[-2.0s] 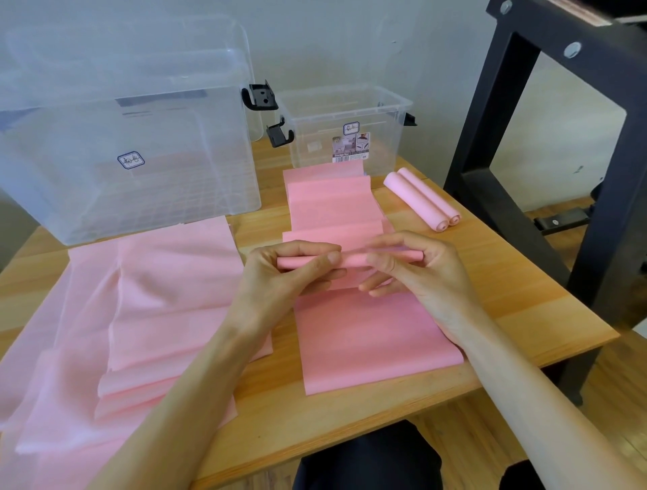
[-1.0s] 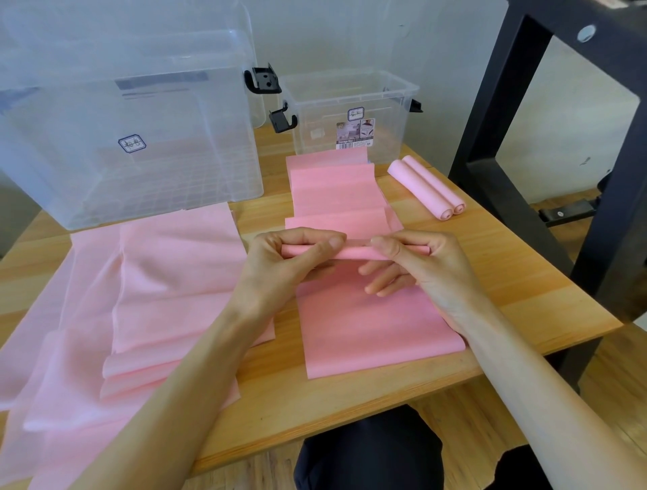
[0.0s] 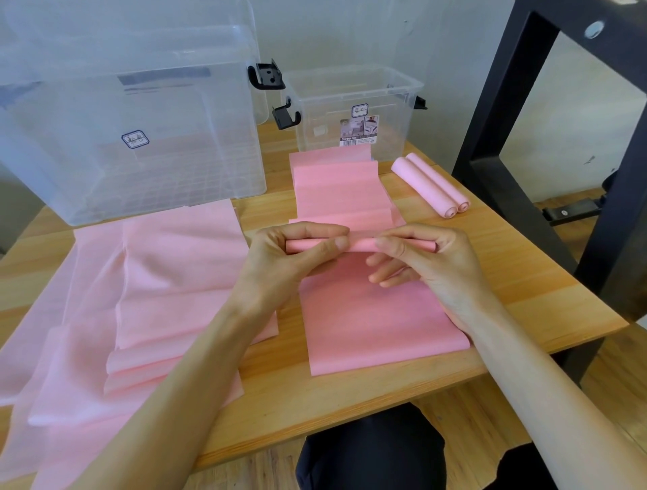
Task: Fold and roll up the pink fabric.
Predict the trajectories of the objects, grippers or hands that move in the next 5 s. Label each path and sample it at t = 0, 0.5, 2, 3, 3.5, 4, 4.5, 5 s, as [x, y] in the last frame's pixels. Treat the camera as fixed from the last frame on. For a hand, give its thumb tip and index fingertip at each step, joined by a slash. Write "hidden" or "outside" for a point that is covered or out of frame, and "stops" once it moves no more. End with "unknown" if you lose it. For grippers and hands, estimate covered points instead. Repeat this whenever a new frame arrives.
left hand: [344, 243]/[345, 235] [345, 246]/[346, 240] [345, 245]/[344, 239] [345, 244]/[348, 239] [344, 242]/[346, 239] [349, 250]/[351, 244] [344, 244]/[348, 242] [351, 254]/[354, 243]

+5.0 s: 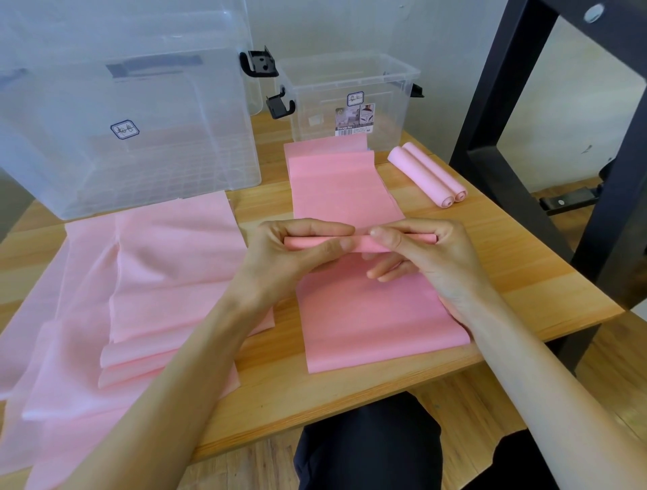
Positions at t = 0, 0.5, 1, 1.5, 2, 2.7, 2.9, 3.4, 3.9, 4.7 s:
left hand: [347, 244]/[350, 232] [342, 236]/[346, 231] [340, 231]/[345, 230] [337, 230]/[344, 225] [337, 227]/[348, 230] [336, 231]/[346, 223] [341, 236]/[349, 228] [343, 240]/[345, 230] [341, 235]/[344, 228] [338, 234]/[343, 229]
right hand: [374, 232]/[365, 231] [372, 238]/[364, 230] [373, 238]/[367, 228] [371, 242]/[366, 229] [374, 240]/[367, 229] [372, 240]/[366, 227] [378, 227]/[368, 224] [369, 241]/[365, 229] [368, 251]/[364, 228] [367, 248]/[365, 228]

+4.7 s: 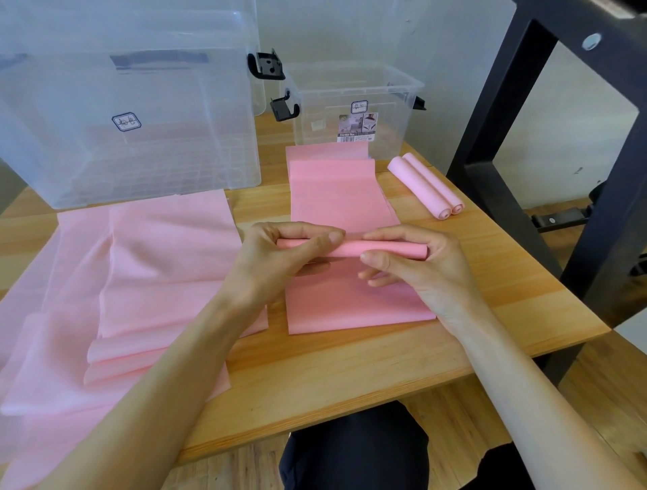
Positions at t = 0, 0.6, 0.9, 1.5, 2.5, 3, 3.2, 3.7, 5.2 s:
left hand: [338, 239]/[342, 235] [348, 250]/[349, 238] [346, 247]/[346, 234] [344, 242]/[346, 233] stops
right hand: [366, 255]/[364, 235] [377, 239]/[368, 241] [373, 245]/[368, 240] [371, 248]/[367, 239] [367, 253]/[365, 233] [370, 248]/[369, 239] [369, 252]/[367, 232] [370, 252]/[368, 241] [372, 248]/[367, 238]

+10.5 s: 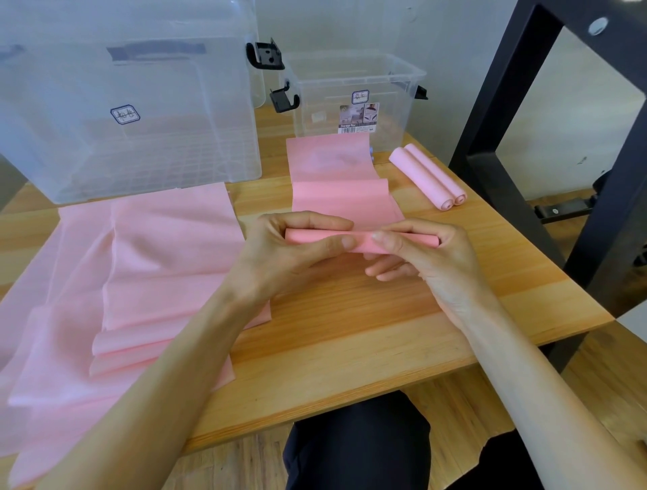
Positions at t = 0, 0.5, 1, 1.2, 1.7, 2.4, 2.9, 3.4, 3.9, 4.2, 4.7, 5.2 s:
left hand: [350, 242]/[348, 231] [345, 236]/[345, 233] [349, 241]/[347, 231] [347, 238]/[347, 235] [344, 237]/[345, 230] [343, 229]/[348, 228] [345, 235]/[347, 232] [344, 234]/[345, 230] [351, 244]/[350, 232] [351, 240]/[350, 231] [343, 234]/[345, 232] [349, 246]/[350, 232]
right hand: [376, 237]/[368, 234] [371, 247]/[367, 232] [376, 239]/[368, 231] [373, 244]/[369, 231] [374, 243]/[367, 231] [376, 239]/[367, 234] [376, 237]/[369, 231] [370, 248]/[367, 229] [377, 237]/[370, 233] [374, 243]/[370, 233] [367, 254]/[364, 234] [375, 238]/[369, 232]

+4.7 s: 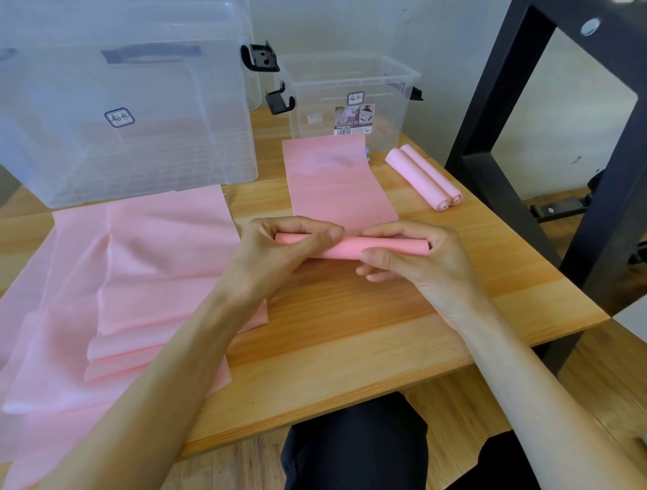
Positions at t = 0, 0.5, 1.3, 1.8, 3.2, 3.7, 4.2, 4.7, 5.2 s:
left hand: [339, 235]/[341, 233] [345, 248]/[346, 233] [343, 241]/[343, 235] [340, 237]/[340, 231] [341, 238]/[341, 233] [348, 241]/[346, 236] [343, 235]/[341, 229] [350, 245]/[349, 231] [344, 237]/[344, 230]
right hand: [364, 255]/[360, 235] [371, 239]/[365, 233] [372, 244]/[365, 228] [368, 252]/[363, 229] [367, 253]/[363, 231] [371, 242]/[364, 234] [370, 248]/[366, 221] [375, 238]/[368, 230] [373, 242]/[367, 225]

